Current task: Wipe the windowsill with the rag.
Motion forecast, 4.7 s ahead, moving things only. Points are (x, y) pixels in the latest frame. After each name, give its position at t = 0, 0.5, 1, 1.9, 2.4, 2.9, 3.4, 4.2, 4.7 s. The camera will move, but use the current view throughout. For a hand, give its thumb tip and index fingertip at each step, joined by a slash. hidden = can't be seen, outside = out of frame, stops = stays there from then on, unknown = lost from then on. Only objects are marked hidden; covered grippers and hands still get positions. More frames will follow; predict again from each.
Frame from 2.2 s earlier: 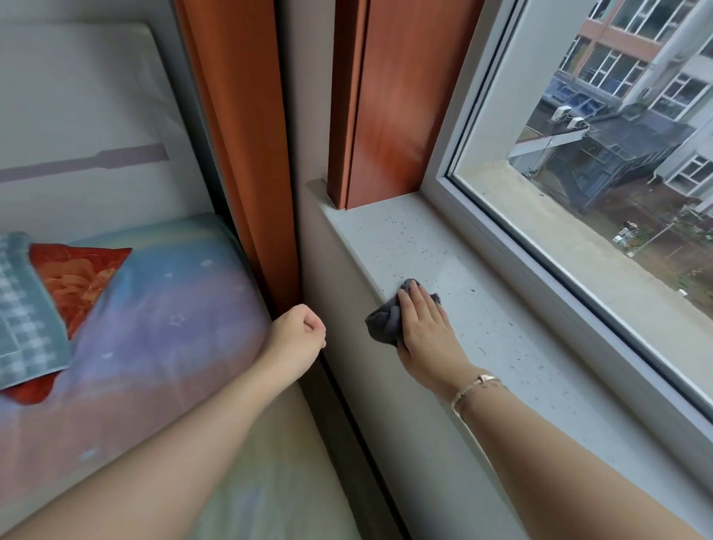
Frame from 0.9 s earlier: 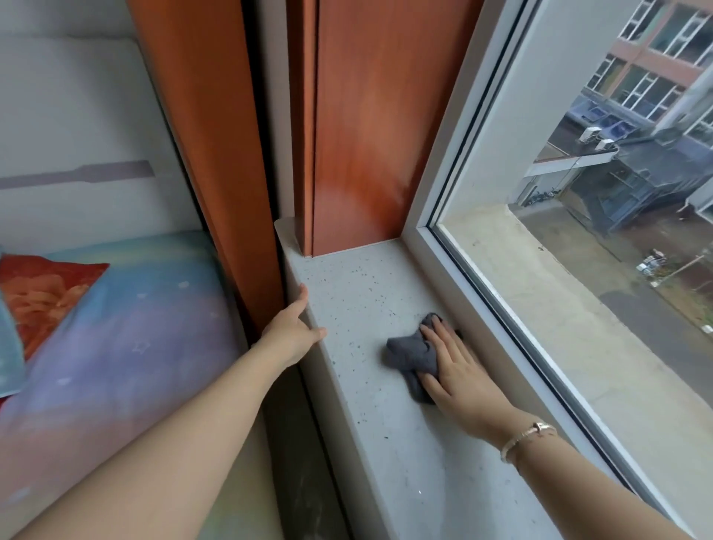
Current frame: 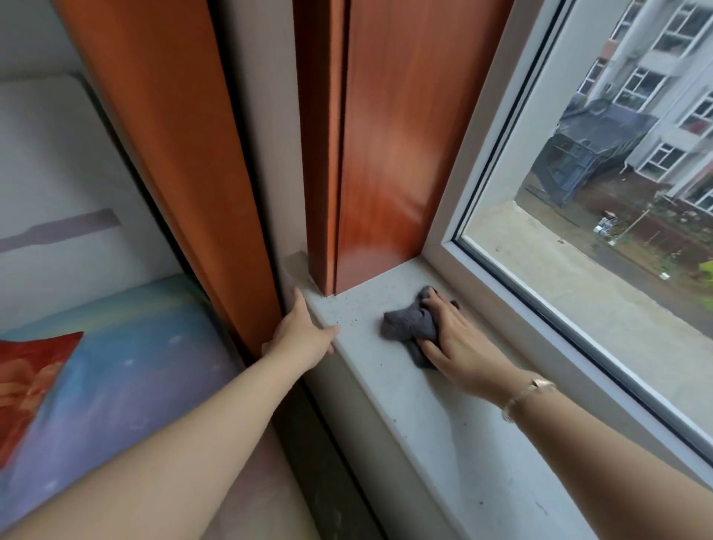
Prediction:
dark gray rag: (417, 326) (376, 313) (359, 306) (345, 351) (340, 337) (333, 340) (318, 321) (274, 288) (266, 276)
left hand: (338, 320)/(289, 282) (326, 307)/(290, 278) (322, 303)/(290, 279) (271, 303)/(288, 283) (277, 262)/(286, 267) (297, 254)/(292, 245) (297, 252)/(295, 246) (273, 232)/(286, 245) (250, 240)/(250, 259)
right hand: (418, 337)/(418, 301) (375, 320)/(384, 285) (349, 315)/(376, 278) (346, 377)/(345, 309) (347, 372)/(338, 305) (341, 360)/(341, 315) (333, 343)/(326, 317) (290, 293)/(291, 270) (285, 286)/(289, 263)

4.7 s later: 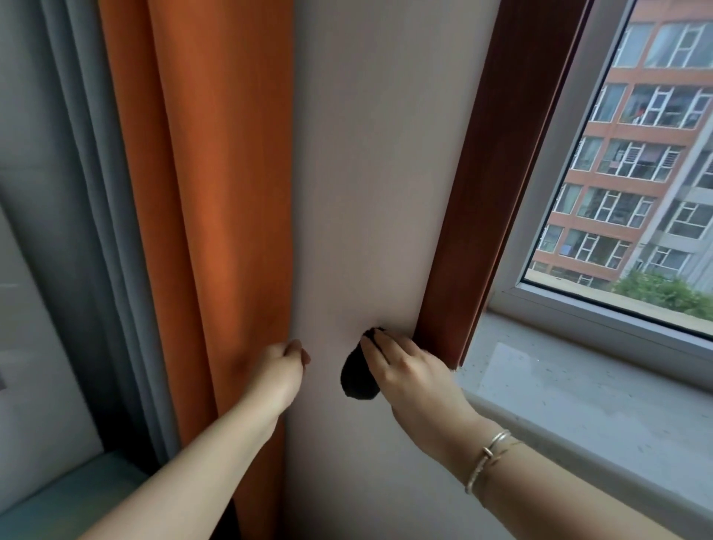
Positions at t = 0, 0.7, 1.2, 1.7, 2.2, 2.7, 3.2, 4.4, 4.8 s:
dark gray rag: (361, 369) (380, 376) (360, 381) (409, 417) (424, 436) (476, 457) (438, 372) (572, 351) (531, 320)
left hand: (294, 337)/(308, 360) (290, 347)/(301, 371) (287, 349)/(299, 369) (292, 344)/(302, 370) (299, 354)/(312, 379) (346, 351)/(344, 371) (391, 334)/(370, 348) (527, 334)/(532, 336) (514, 334)/(523, 334)
right hand: (409, 368)/(379, 343) (415, 360)/(399, 361) (384, 358)/(374, 368) (414, 381)/(407, 392) (440, 412)/(425, 405) (502, 438)/(456, 419) (437, 383)/(468, 378) (578, 362)/(549, 339) (563, 340)/(528, 334)

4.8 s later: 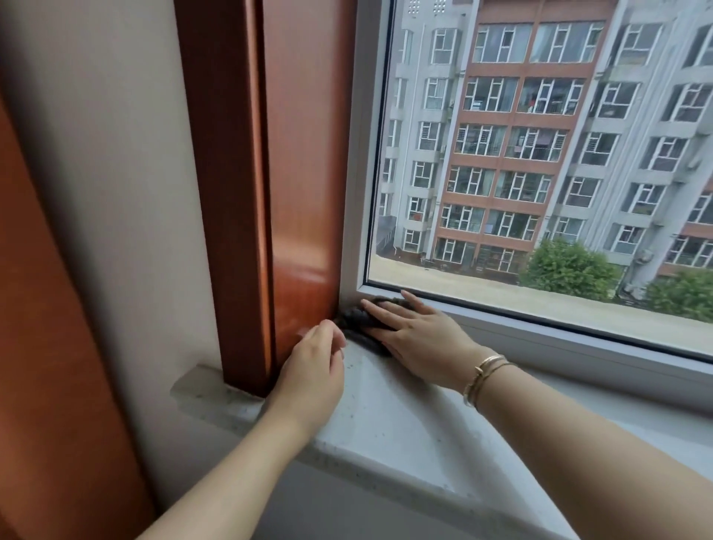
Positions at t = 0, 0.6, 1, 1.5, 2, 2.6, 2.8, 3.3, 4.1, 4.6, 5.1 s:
dark gray rag: (370, 324) (350, 313) (358, 291) (360, 262) (363, 232) (401, 314) (377, 318) (372, 298) (399, 304) (549, 339) (558, 342)
left hand: (337, 346)/(345, 345) (336, 345)/(346, 345) (337, 345)/(347, 344) (337, 341)/(346, 343) (337, 340)/(344, 342) (336, 342)/(343, 342) (337, 343)/(345, 344) (337, 343)/(345, 343) (355, 320)/(359, 315) (430, 293)/(419, 314) (432, 299)/(421, 320)
right hand: (393, 341)/(373, 338) (379, 321)/(370, 321) (382, 310)/(361, 288) (390, 299)/(370, 269) (395, 268)/(370, 234) (443, 334)/(411, 321) (406, 323)/(390, 325) (370, 319)/(377, 299) (409, 331)/(409, 317) (555, 358)/(563, 347) (567, 361)/(569, 349)

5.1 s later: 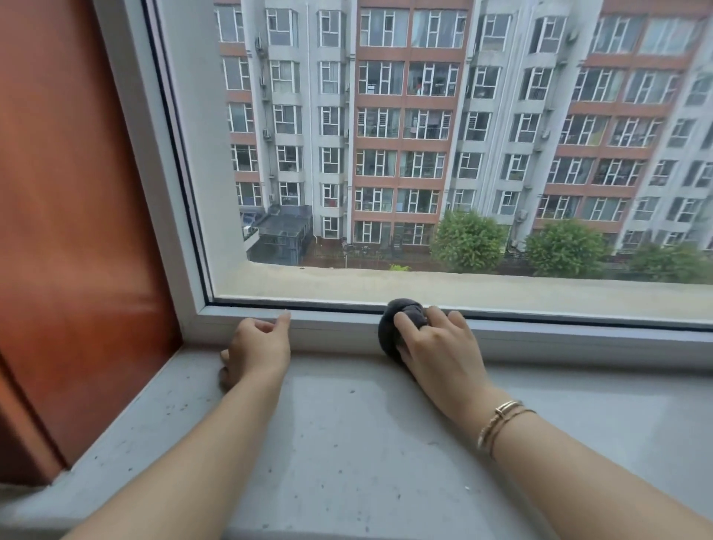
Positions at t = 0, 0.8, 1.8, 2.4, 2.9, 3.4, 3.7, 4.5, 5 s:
dark gray rag: (401, 327) (608, 340) (617, 338) (700, 345) (697, 347) outside outside outside outside
left hand: (280, 307)/(273, 331) (473, 327)/(461, 360) (504, 323)/(493, 366) (630, 329)/(610, 372) (666, 327)/(670, 381) (654, 325)/(659, 380) (650, 326)/(653, 380) (638, 333)/(641, 387) (633, 329)/(637, 384)
right hand: (411, 342)/(409, 332) (609, 366)/(615, 331) (635, 371)/(613, 336) outside/(693, 329) (698, 379)/(697, 339) outside outside outside outside

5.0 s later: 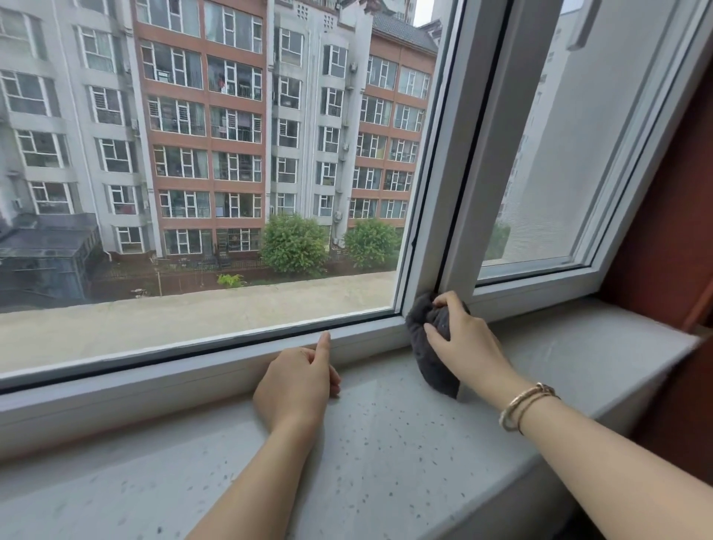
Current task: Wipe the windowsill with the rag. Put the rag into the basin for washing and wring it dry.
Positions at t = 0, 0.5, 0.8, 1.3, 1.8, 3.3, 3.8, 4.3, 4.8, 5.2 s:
dark gray rag: (433, 344) (439, 373) (550, 377) (626, 354) outside outside outside outside outside outside
left hand: (323, 327)/(334, 380) (334, 331)/(335, 376) (536, 346)/(524, 349) (605, 327)/(594, 310) outside outside outside outside outside outside
right hand: (424, 321)/(432, 303) (439, 348)/(420, 352) (555, 362)/(539, 331) (652, 318)/(588, 316) outside outside outside outside outside outside

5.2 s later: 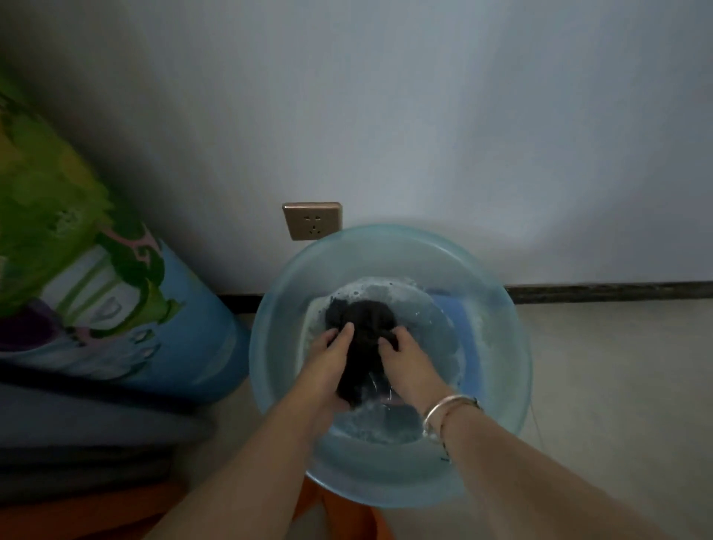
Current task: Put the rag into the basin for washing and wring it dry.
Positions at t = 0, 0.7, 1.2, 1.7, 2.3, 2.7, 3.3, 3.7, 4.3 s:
dark gray rag: (363, 340) (371, 355) (360, 368) (375, 358) (383, 355) (361, 373) (370, 358) (357, 378) (372, 354)
left hand: (359, 320)/(353, 325) (334, 337)/(329, 342) (356, 334)/(378, 339) (351, 336)/(324, 341) (350, 368)/(333, 322) (363, 329)/(391, 339) (345, 354)/(345, 350) (349, 343)/(363, 349) (345, 373)/(330, 319)
right hand: (377, 338)/(378, 338) (398, 322)/(411, 316) (352, 323)/(364, 350) (405, 308)/(427, 312) (431, 326)/(437, 308) (346, 324)/(351, 353) (396, 328)/(416, 321) (341, 337)/(349, 376) (413, 340)/(432, 325)

